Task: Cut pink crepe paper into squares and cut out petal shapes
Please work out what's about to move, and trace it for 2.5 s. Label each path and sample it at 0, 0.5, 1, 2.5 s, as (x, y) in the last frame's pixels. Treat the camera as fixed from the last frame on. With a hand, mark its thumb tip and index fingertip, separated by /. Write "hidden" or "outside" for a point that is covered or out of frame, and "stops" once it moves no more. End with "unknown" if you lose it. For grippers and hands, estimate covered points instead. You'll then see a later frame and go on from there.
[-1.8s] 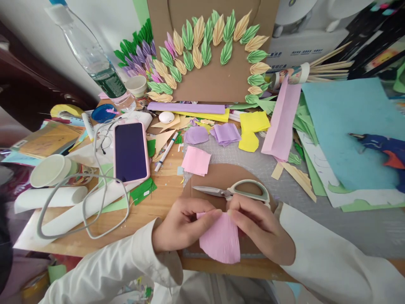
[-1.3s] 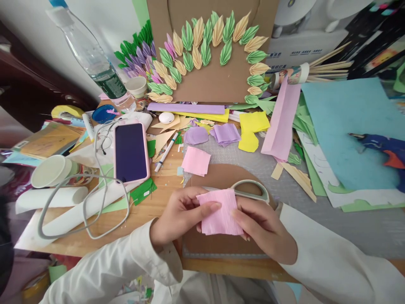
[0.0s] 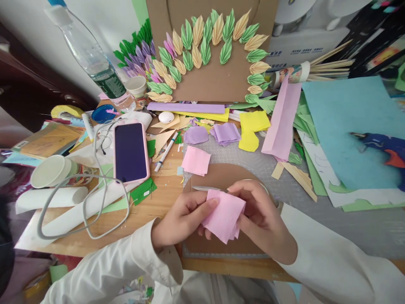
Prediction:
folded pink crepe paper piece: (224, 215) (225, 212) (222, 221) (203, 199)
left hand: (219, 200)/(219, 221) (214, 217)/(223, 188) (220, 202)/(218, 208) (204, 198)/(212, 204)
right hand: (232, 211)/(230, 198) (236, 200)/(236, 199) (234, 208)/(231, 208) (240, 211)/(237, 195)

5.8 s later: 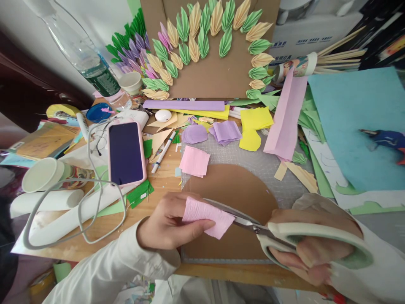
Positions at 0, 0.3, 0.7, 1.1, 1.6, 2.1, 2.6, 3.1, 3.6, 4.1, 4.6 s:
white-handled scissors: (261, 231) (256, 228) (254, 229) (252, 229) (251, 233) (253, 212) (255, 194) stops
folded pink crepe paper piece: (209, 217) (213, 221) (213, 221) (217, 226) (218, 230) (203, 196) (214, 212) (226, 228) (209, 206) (218, 195) (219, 209)
left hand: (214, 225)/(224, 237) (218, 230)/(229, 238) (218, 229)/(228, 240) (221, 235)/(231, 245) (219, 234)/(211, 249) (208, 199)/(209, 211) (213, 220)/(230, 215) (226, 251)/(225, 257) (209, 224)/(225, 225) (203, 234)/(214, 190) (215, 212)/(214, 213)
right hand: (289, 258)/(299, 262) (290, 241)/(289, 264) (279, 244)/(288, 262) (277, 238)/(283, 263) (274, 244)/(287, 264) unknown

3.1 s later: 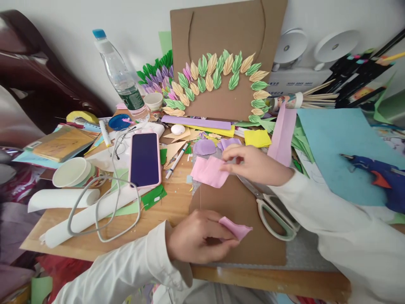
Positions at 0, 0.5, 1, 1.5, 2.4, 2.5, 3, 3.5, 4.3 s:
folded pink crepe paper piece: (235, 228) (223, 206) (232, 196) (231, 209) (246, 234) (247, 235) (216, 183) (206, 170) (197, 164)
folded pink crepe paper piece: (213, 172) (206, 170) (206, 170) (206, 170) (205, 170) (204, 170) (263, 137) (259, 167) (252, 181)
left hand: (238, 246)/(237, 252) (226, 218)/(239, 220) (223, 224)/(232, 188) (228, 211)/(228, 212) (236, 228)/(240, 236) (237, 230)/(240, 238) (213, 182)/(211, 189) (203, 172)/(196, 157) (197, 164)/(189, 147)
right hand: (219, 166)/(223, 168) (231, 163)/(230, 170) (246, 189)/(244, 192) (245, 206)/(243, 199) (220, 172)/(215, 179) (217, 171)/(216, 180) (266, 145)/(269, 146) (265, 172)/(268, 173) (261, 184)/(261, 185)

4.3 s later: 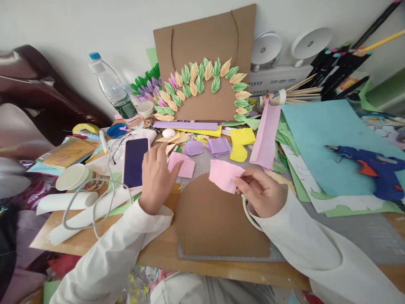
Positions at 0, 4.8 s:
white-handled scissors: (246, 201) (232, 211)
folded pink crepe paper piece: (225, 176) (197, 198)
left hand: (182, 164)/(174, 149) (215, 211)/(210, 214)
right hand: (235, 179)/(236, 180) (261, 235)/(254, 244)

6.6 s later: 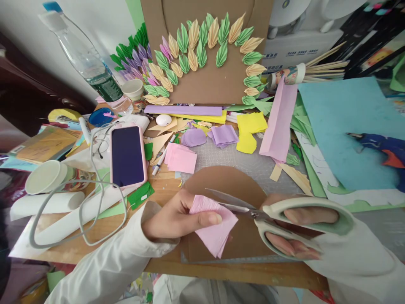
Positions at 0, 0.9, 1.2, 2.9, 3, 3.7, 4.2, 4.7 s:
white-handled scissors: (258, 215) hidden hidden hidden (246, 173) (246, 170) stops
folded pink crepe paper piece: (214, 225) (221, 231) (223, 236) (224, 210) (220, 198) (182, 157) (191, 165) (179, 160)
stack of pink crepe paper squares: (180, 158) (180, 158) (180, 158) (180, 158) (180, 158) (180, 158) (191, 166) (179, 162)
left hand: (220, 220)/(230, 229) (218, 221)/(198, 237) (219, 227)/(199, 242) (227, 206)/(225, 216) (217, 193)/(211, 203) (181, 161)/(182, 143) (191, 166)/(191, 162) (184, 165)/(184, 153)

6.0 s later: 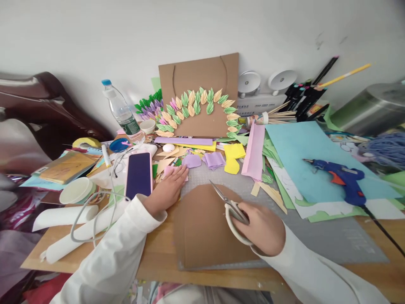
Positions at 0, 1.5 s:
long pink crepe paper strip: (254, 150) (198, 205)
left hand: (183, 183)/(191, 171) (192, 211)/(194, 222)
right hand: (229, 213)/(242, 221) (227, 241)/(237, 253)

